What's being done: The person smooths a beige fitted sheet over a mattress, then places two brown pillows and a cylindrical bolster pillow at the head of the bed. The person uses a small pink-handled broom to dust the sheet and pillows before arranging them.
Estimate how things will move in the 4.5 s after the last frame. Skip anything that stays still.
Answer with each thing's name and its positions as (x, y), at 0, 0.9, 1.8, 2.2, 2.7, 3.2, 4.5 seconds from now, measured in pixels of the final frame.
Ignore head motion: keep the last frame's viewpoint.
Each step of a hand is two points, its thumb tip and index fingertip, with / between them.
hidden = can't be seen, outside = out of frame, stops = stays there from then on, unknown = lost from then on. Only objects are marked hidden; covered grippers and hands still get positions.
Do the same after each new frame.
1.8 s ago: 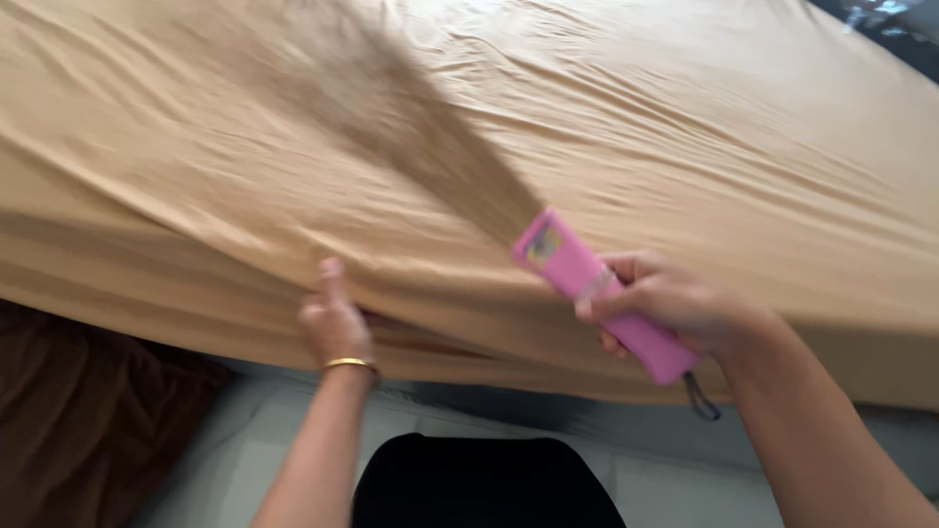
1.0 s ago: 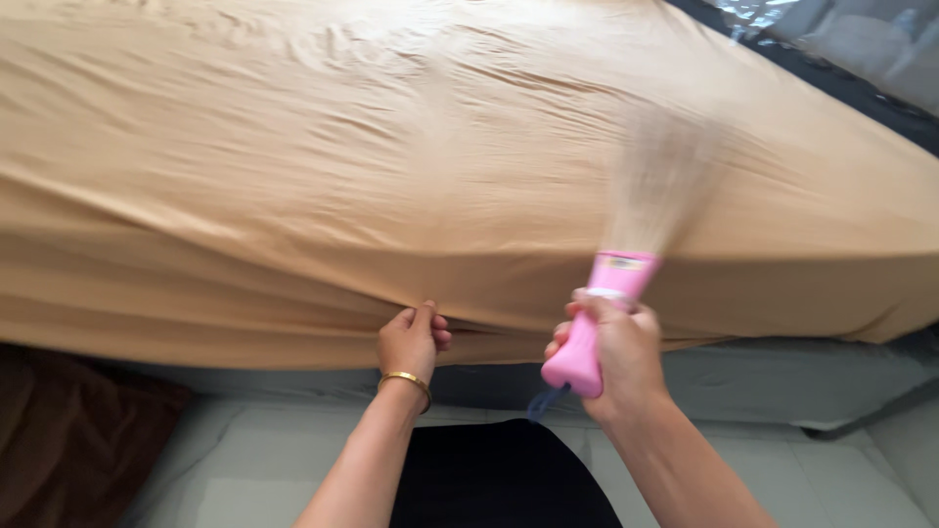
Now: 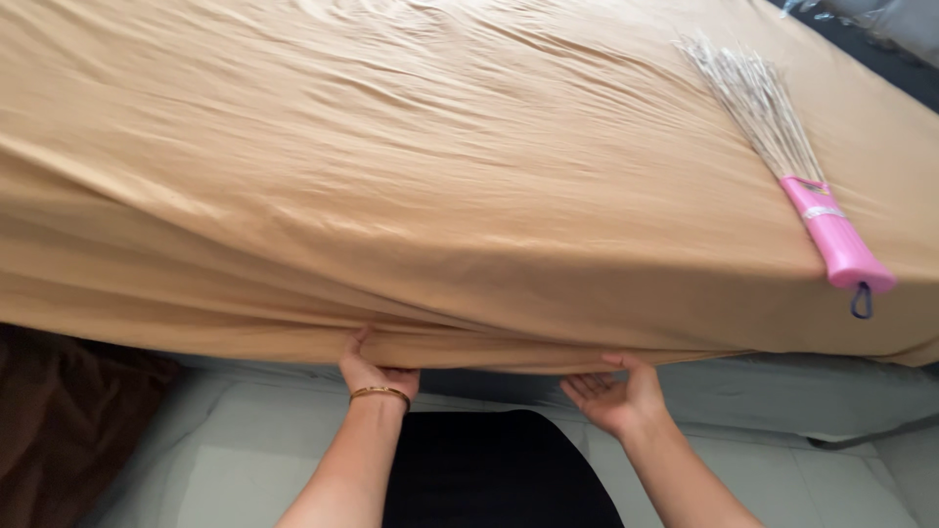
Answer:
left hand: (362, 321)/(380, 315) (439, 335)/(436, 337) (419, 334)/(422, 349) (405, 308)/(419, 306) (344, 291)/(403, 280) (356, 312)/(433, 296) (350, 275)/(392, 244)
right hand: (606, 355)/(588, 367) (570, 341)/(564, 326) (566, 354)/(553, 351) (583, 332)/(558, 325) (613, 344)/(553, 323) (602, 281)/(564, 265) (577, 297)/(528, 275)

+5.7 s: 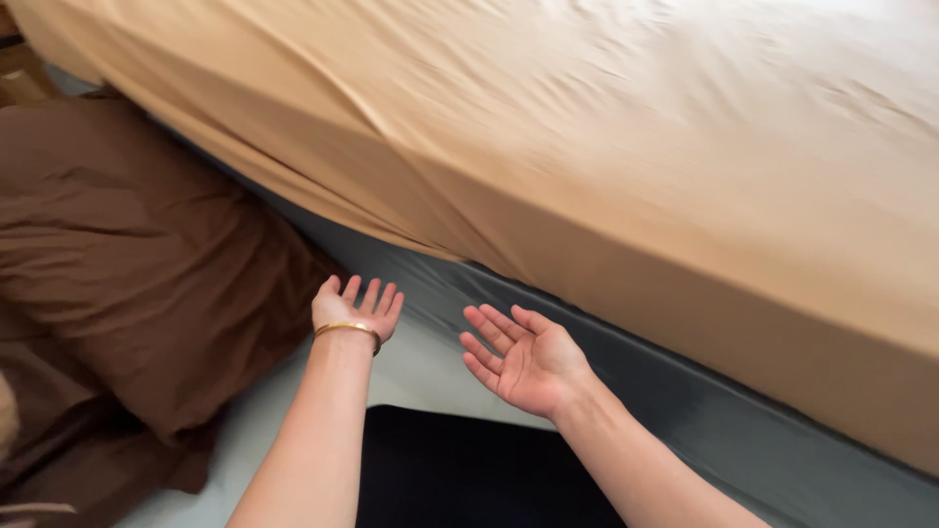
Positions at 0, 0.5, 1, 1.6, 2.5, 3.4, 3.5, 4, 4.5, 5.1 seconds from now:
beige fitted sheet: (602, 147) (461, 105) (452, 42) (381, 72) (429, 148) (437, 156) (440, 158) (446, 159) (437, 162) (447, 167)
left hand: (334, 281)/(357, 275) (300, 221)/(314, 229) (308, 179)/(270, 191) (249, 188)/(260, 214) (301, 193)/(328, 226) (305, 219)/(334, 226) (311, 228)/(340, 235) (358, 225)/(373, 225) (321, 194)/(358, 200) (334, 198)/(379, 219)
right hand: (516, 311)/(482, 307) (423, 207)/(426, 205) (391, 189)/(401, 182) (379, 156)/(379, 172) (439, 273)/(429, 284) (459, 315)/(447, 303) (456, 319)/(446, 300) (463, 309)/(456, 301) (444, 292)/(435, 282) (451, 285)/(442, 282)

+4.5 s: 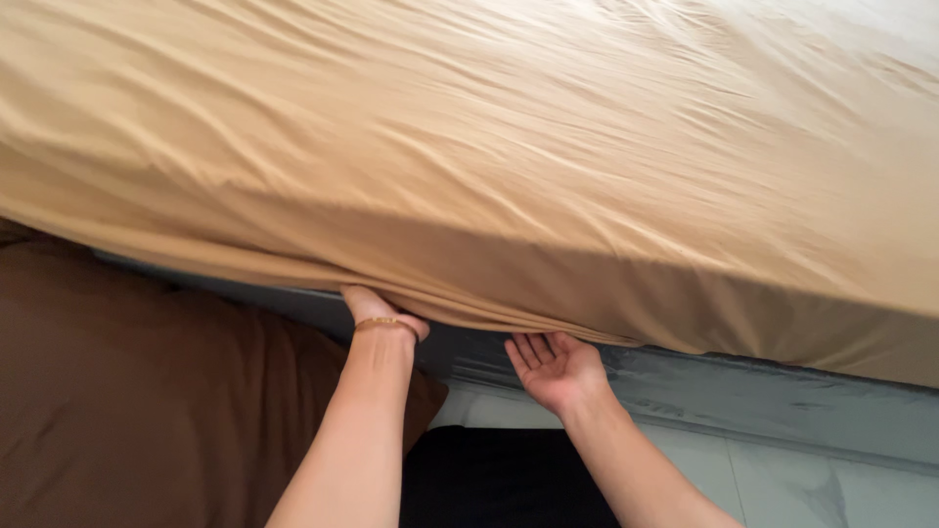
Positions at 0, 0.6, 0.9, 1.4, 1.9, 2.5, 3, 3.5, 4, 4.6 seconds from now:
beige fitted sheet: (499, 161) (516, 164) (517, 160) (510, 157) (507, 154) (503, 154) (510, 166) (524, 171) (495, 160) (514, 187)
left hand: (345, 260)/(390, 246) (366, 259)/(427, 262) (347, 286)/(396, 257) (404, 303)/(418, 298) (465, 311)/(456, 320) (420, 318)/(442, 312) (410, 288)/(457, 288) (395, 260)/(458, 247) (397, 252)/(467, 235) (385, 259)/(412, 237)
right hand: (561, 331)/(534, 319) (575, 321)/(550, 318) (572, 324)/(559, 321) (569, 330)/(552, 318) (556, 336)/(547, 340) (558, 320)/(537, 307) (606, 323)/(549, 309) (630, 316)/(552, 287) (598, 234)/(564, 210) (586, 323)/(540, 294)

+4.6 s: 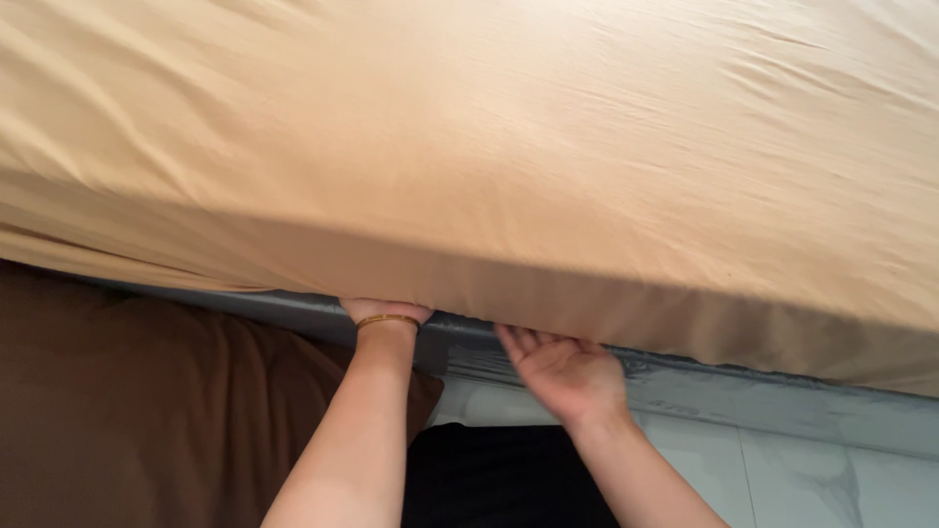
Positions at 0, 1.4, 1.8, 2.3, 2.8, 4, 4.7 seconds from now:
beige fitted sheet: (499, 161) (418, 95) (418, 95) (291, 140) (268, 146) (313, 170) (313, 154)
left hand: (351, 250)/(383, 222) (137, 384)/(217, 344) (32, 406)/(109, 365) (76, 319)/(113, 319) (102, 344)/(149, 328) (116, 305)/(154, 278) (139, 341)/(187, 325)
right hand: (587, 319)/(534, 285) (468, 345)/(326, 361) (383, 344)/(279, 368) (266, 315)/(234, 315) (301, 327)/(252, 318) (289, 312)/(246, 308) (280, 309)/(228, 313)

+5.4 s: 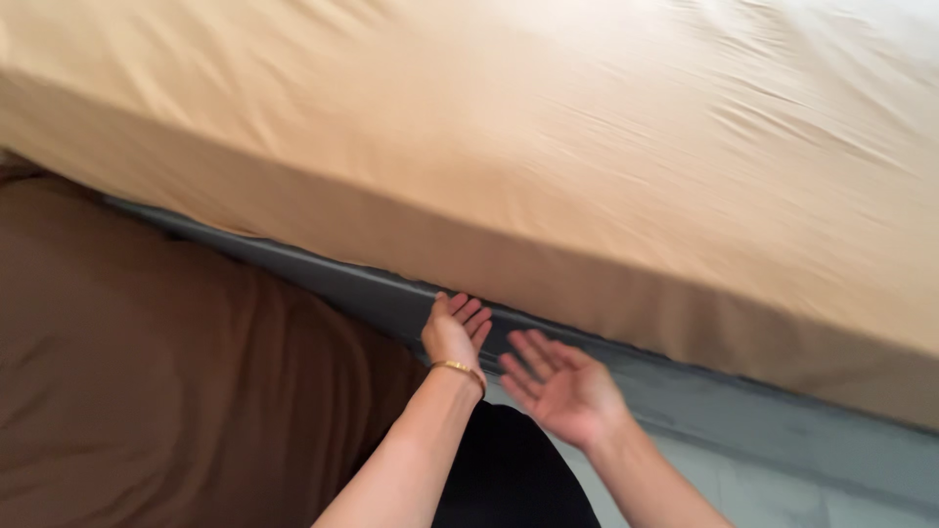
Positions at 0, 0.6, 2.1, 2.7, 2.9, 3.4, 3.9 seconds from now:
beige fitted sheet: (528, 161) (599, 140) (496, 81) stops
brown pillow: (154, 381) (154, 381) (40, 379) outside hidden hidden hidden
left hand: (437, 295)/(464, 296) (488, 268)/(547, 284) (245, 477)/outside outside unknown
right hand: (556, 343)/(529, 332) (756, 369)/(696, 332) (522, 298)/(522, 224) (408, 312)/(432, 291) (453, 138)/(544, 252) unknown

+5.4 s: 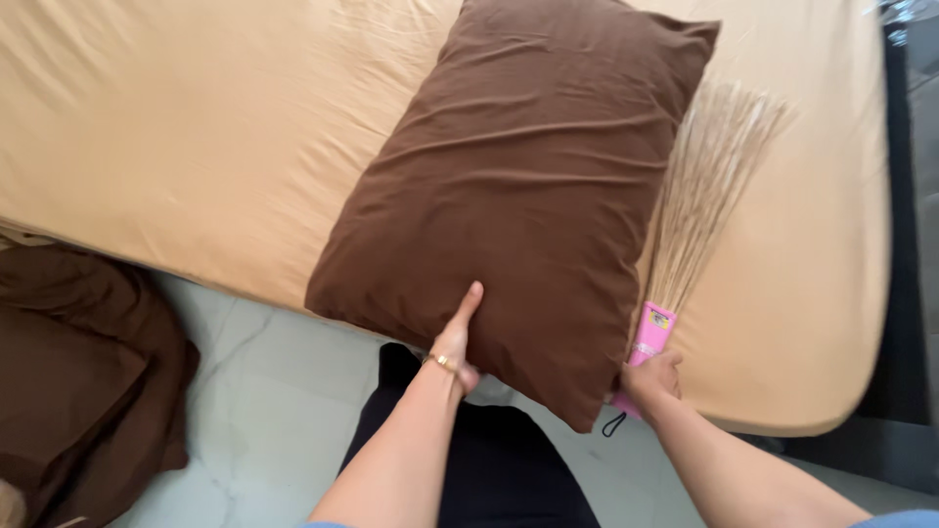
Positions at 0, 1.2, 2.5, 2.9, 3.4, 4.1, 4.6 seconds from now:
pink-handled stick broom: (684, 249) (49, 425) (194, 455) (233, 248) (329, 230) (319, 397) (319, 397)
brown pillow: (514, 198) hidden outside hidden outside (199, 128) (559, 106)
right hand: (623, 358)/(672, 362) (298, 450)/(324, 444) (348, 496)/(369, 472) (382, 366)/(411, 327) (383, 298)/(435, 285) (475, 190)/(460, 174) (807, 157)/(758, 149)

